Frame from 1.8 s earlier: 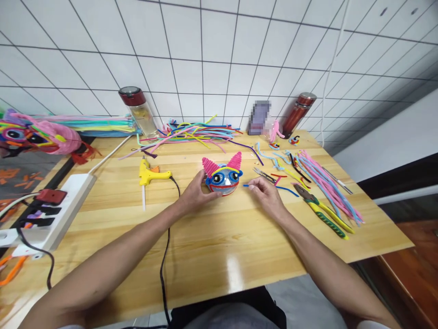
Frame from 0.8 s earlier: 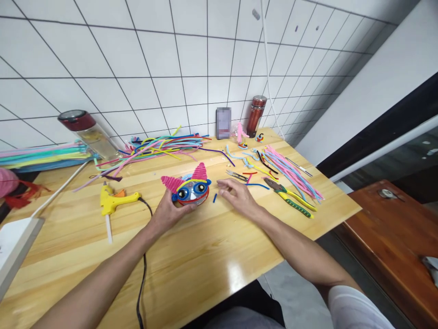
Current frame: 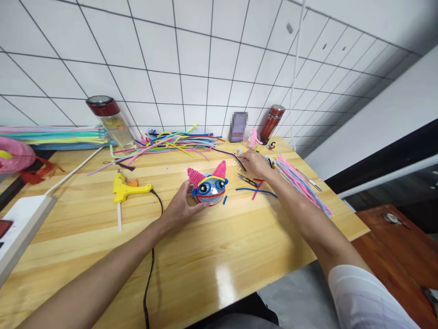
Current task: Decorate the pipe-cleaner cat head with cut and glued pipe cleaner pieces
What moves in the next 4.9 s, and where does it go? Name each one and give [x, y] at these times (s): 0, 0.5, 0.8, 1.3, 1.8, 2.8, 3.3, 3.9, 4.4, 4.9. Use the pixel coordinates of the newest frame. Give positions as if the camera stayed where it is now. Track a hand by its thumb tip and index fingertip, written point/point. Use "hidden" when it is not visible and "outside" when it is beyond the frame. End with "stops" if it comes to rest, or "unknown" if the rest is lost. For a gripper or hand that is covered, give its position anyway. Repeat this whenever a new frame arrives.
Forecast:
red pipe cleaner piece: [258, 180] [258, 180] [258, 180] [258, 180] [258, 178] [221, 186] stops
right hand: [243, 159]/[238, 158] [252, 157]/[247, 155] [283, 167]/[277, 171] [277, 180]/[269, 178] [264, 178]/[262, 180] [230, 185]/[224, 186] [231, 184]/[223, 184] [230, 185]/[223, 183] stops

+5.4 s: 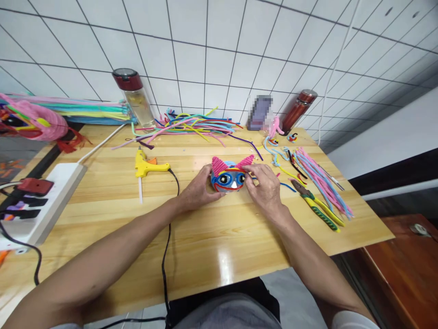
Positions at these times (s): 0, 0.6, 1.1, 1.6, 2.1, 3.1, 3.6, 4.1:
right hand: [248, 172]/[240, 169] [249, 174]/[241, 172] [240, 179]/[231, 169] [233, 183]/[229, 168] [229, 188]/[229, 171] [229, 187]/[228, 170] [249, 177]/[246, 161] [253, 174]/[246, 173]

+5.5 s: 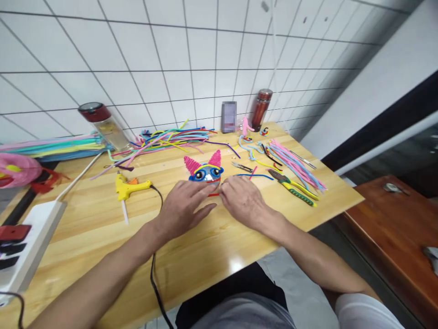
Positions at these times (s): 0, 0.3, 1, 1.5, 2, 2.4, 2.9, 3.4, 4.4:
red pipe cleaner piece: [214, 195] [219, 204] [219, 204] [220, 209] [216, 208] [218, 207] [222, 215] [218, 220] [219, 213]
red pipe cleaner piece: [278, 167] [278, 167] [278, 167] [278, 167] [279, 165] [280, 163] [224, 206] [222, 210] [225, 214]
left hand: [212, 203]/[216, 188] [216, 206]/[220, 205] [217, 205]/[215, 213] [220, 211]/[219, 210] [219, 204]/[216, 205] [220, 205]/[216, 206] [223, 210]/[220, 210] [222, 211]/[223, 210] [222, 209]/[219, 205]
right hand: [222, 189]/[223, 194] [238, 203]/[236, 205] [290, 189]/[292, 181] [292, 191]/[290, 183] [281, 167]/[278, 169] [280, 167]/[279, 170] [221, 213]/[226, 210] [219, 219]/[226, 210] [219, 222]/[223, 216]

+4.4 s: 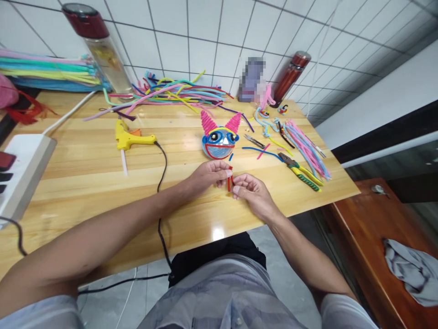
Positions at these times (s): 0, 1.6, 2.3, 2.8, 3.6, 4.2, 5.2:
red pipe cleaner piece: [229, 180] [225, 173] [240, 119] [240, 121] [269, 187] [255, 198] [255, 198]
red pipe cleaner piece: [233, 182] [286, 151] [286, 151] [286, 151] [286, 151] [287, 152] [265, 172]
yellow-green pliers: [299, 171] [314, 161] [268, 173] [268, 172] [270, 175] [273, 177] [265, 176]
left hand: [234, 176]/[229, 173] [233, 167]/[227, 169] [231, 124]/[237, 120] [232, 127]/[236, 123] [281, 178]/[270, 181] [250, 184]/[248, 182] [267, 175]/[257, 178]
right hand: [230, 188]/[232, 184] [314, 181]/[311, 164] [274, 183]/[275, 166] [274, 183]/[275, 166] [279, 181]/[278, 171] [299, 155]/[294, 156] [271, 186]/[274, 170]

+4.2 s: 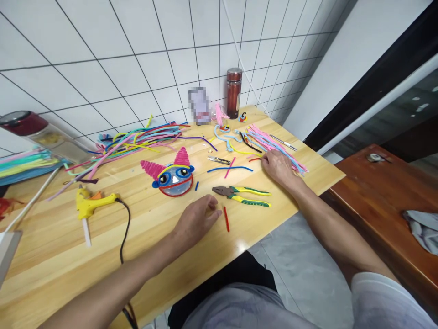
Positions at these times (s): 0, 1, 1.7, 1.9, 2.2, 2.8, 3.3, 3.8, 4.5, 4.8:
red pipe cleaner piece: [255, 159] [216, 201] [204, 204] [203, 205] [204, 204] [206, 209] [206, 217] [207, 210] [208, 202] [212, 205]
yellow-green pliers: [240, 195] [236, 195] [245, 214] [242, 217] [240, 224] [227, 225] [222, 226] [225, 225] [249, 200] [252, 189]
left hand: [218, 211]/[216, 209] [212, 208]/[211, 210] [204, 211]/[205, 211] [206, 213]/[204, 213] [206, 213]/[205, 214] [206, 218]/[208, 218] [207, 220]/[207, 222] [206, 223]/[207, 224] [205, 210]/[204, 213] [207, 213]/[208, 214]
right hand: [267, 159]/[264, 161] [242, 204]/[243, 185] [246, 230]/[241, 221] [241, 243]/[234, 233] [240, 241]/[242, 243] [232, 243]/[230, 234] [231, 240]/[235, 239] [239, 235]/[239, 233] [257, 208]/[253, 194] [260, 194]/[262, 182]

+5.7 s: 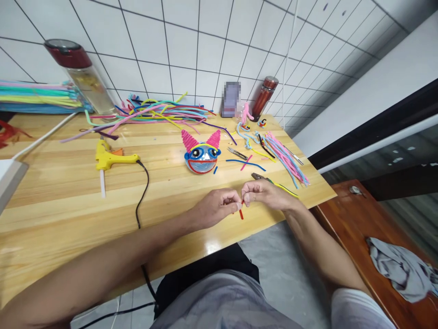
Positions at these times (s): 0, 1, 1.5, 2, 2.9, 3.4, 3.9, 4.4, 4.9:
red pipe cleaner piece: [242, 202] [236, 188] [237, 192] [241, 196] [244, 194] [243, 198] [241, 195] [240, 195] [242, 192]
left hand: [241, 205]/[238, 208] [240, 191]/[234, 193] [240, 189]/[231, 190] [245, 195]/[239, 198] [247, 198]/[240, 203] [244, 199]/[239, 204] [242, 200]/[238, 203] [238, 198]/[238, 204] [238, 196]/[240, 202]
right hand: [240, 197]/[244, 201] [275, 166]/[270, 165] [238, 190]/[235, 186] [241, 190]/[243, 192] [246, 187]/[245, 192] [247, 192]/[245, 196] [246, 190]/[244, 194] [243, 193]/[242, 198] [244, 194]/[243, 191]

